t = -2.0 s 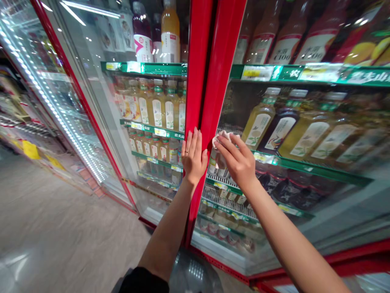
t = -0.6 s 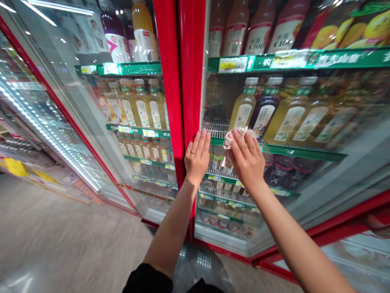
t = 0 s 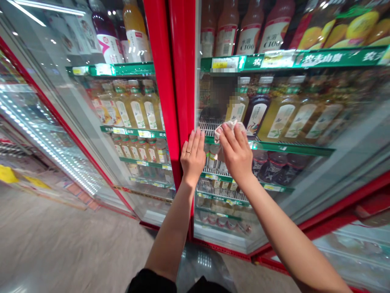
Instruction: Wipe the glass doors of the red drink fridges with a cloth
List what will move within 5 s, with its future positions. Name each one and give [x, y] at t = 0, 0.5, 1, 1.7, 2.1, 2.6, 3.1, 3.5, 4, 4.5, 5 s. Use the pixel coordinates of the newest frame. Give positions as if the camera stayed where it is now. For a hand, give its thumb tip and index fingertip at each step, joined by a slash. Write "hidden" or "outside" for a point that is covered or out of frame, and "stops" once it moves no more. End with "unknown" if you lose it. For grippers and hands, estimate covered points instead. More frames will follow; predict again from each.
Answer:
white cleaning cloth: [229, 130] [231, 133] [236, 133] [249, 140] [240, 140] [247, 143] [249, 145] [245, 142] [253, 144] [256, 143] [265, 143]
left hand: [198, 149]/[202, 132] [197, 149]/[203, 133] [198, 150]/[203, 134] [204, 153]/[212, 137] [207, 157]/[219, 144] [206, 158]/[216, 141] [206, 158]/[216, 140] [206, 158]/[216, 141] [207, 157]/[220, 142] [207, 159]/[220, 145] [232, 171]/[242, 156]
right hand: [225, 145]/[216, 130] [229, 148]/[221, 132] [233, 147]/[224, 131] [246, 155]/[241, 141] [240, 154]/[236, 140] [245, 156]/[243, 143] [247, 158]/[247, 145] [244, 157]/[242, 143] [254, 159]/[248, 144] [256, 158]/[250, 143] [268, 156]/[262, 142]

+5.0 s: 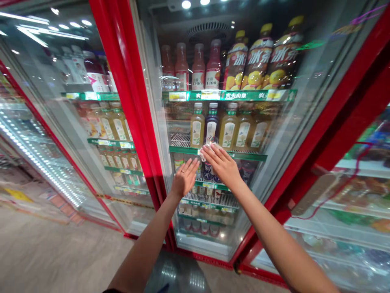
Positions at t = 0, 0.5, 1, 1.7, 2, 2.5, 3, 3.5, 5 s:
white cleaning cloth: [207, 151] [222, 153] [229, 152] [231, 150] [236, 158] [239, 157] [250, 158] [246, 154] [253, 150]
left hand: [194, 175]/[200, 162] [199, 169]/[194, 156] [199, 168]/[193, 155] [199, 168]/[194, 156] [198, 169]/[193, 156] [204, 171]/[200, 157] [213, 172]/[217, 160] stops
right hand: [212, 161]/[201, 150] [225, 163]/[219, 152] [229, 163]/[227, 151] [231, 162]/[232, 150] [237, 166]/[236, 155] [233, 168]/[238, 154] [247, 164]/[253, 150] [246, 157]/[250, 147] [253, 153]/[255, 143]

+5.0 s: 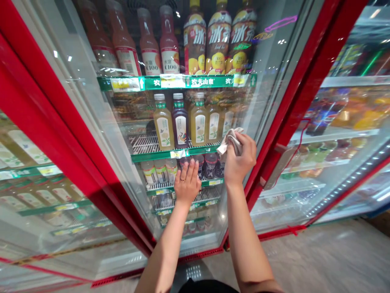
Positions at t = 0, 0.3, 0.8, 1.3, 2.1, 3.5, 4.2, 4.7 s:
white cleaning cloth: [231, 141] [236, 152] [246, 148] [252, 146] [251, 150] [258, 147] [264, 136] [272, 133]
left hand: [195, 176]/[197, 164] [196, 176]/[198, 163] [218, 169]/[227, 155] [217, 170]/[228, 156] [216, 170]/[228, 156] [233, 171]/[246, 156] [233, 168]/[246, 155] [233, 168]/[246, 154]
right hand: [231, 144]/[232, 133] [236, 152]/[237, 145] [247, 149]/[248, 140] [255, 148]/[255, 138] [254, 150]/[251, 142] [261, 148]/[257, 141] [267, 136]/[264, 128] [275, 136]/[272, 127]

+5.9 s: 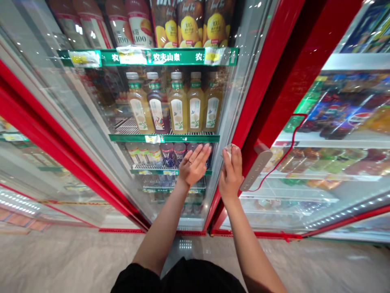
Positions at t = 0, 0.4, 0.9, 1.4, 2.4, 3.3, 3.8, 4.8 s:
white cleaning cloth: [230, 151] [232, 150] [235, 147] [224, 152] [214, 147] [203, 146] [197, 145] [184, 145]
left hand: [202, 162]/[210, 149] [202, 162]/[211, 149] [201, 162]/[211, 149] [187, 167]/[195, 154] [181, 166]/[185, 154] [162, 165]/[162, 152] [163, 164]/[164, 152] [150, 166]/[148, 154]
right hand: [226, 165]/[224, 149] [227, 164]/[227, 149] [231, 160]/[233, 144] [221, 165]/[218, 148] [205, 158]/[208, 143] [197, 160]/[199, 143] [190, 161]/[191, 143] [180, 160]/[175, 143]

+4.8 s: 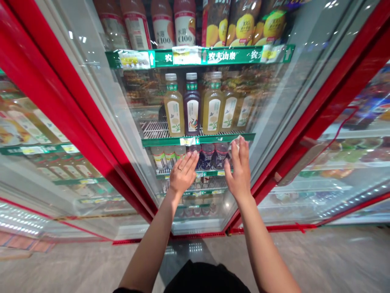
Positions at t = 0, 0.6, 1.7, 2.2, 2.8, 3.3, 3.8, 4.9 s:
white cleaning cloth: [238, 144] [233, 146] [226, 143] [219, 144] [219, 142] [216, 143] [208, 145] [199, 146]
left hand: [191, 169]/[198, 156] [192, 169]/[198, 157] [192, 170]/[198, 157] [191, 170]/[198, 158] [192, 170]/[197, 158] [172, 171]/[178, 158] [171, 169]/[175, 156] [150, 174]/[156, 159]
right hand: [227, 160]/[234, 142] [231, 162]/[232, 143] [226, 161]/[223, 145] [221, 159]/[216, 145] [221, 159]/[216, 144] [217, 161]/[211, 144] [210, 162]/[202, 146] [201, 163]/[191, 148]

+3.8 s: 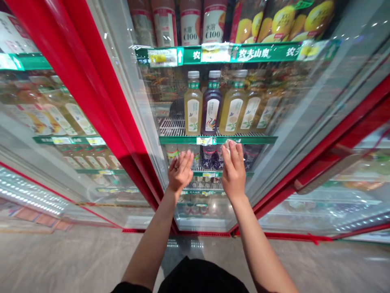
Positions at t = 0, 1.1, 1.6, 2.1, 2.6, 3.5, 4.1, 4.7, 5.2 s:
white cleaning cloth: [230, 146] [220, 147] [210, 148] [195, 148] [180, 148] [152, 139] [142, 146] [148, 157] [154, 162]
left hand: [187, 167]/[193, 155] [167, 171]/[176, 157] [159, 169]/[168, 157] [159, 173]/[163, 161] [153, 173]/[154, 160] [154, 172]/[155, 160] [150, 172]/[145, 159] stops
right hand: [229, 163]/[225, 148] [220, 164]/[213, 149] [210, 164]/[203, 150] [198, 163]/[186, 150] [182, 161]/[170, 150] [159, 148]/[143, 137] [150, 153]/[132, 142] [155, 162]/[140, 154] [159, 165]/[148, 160]

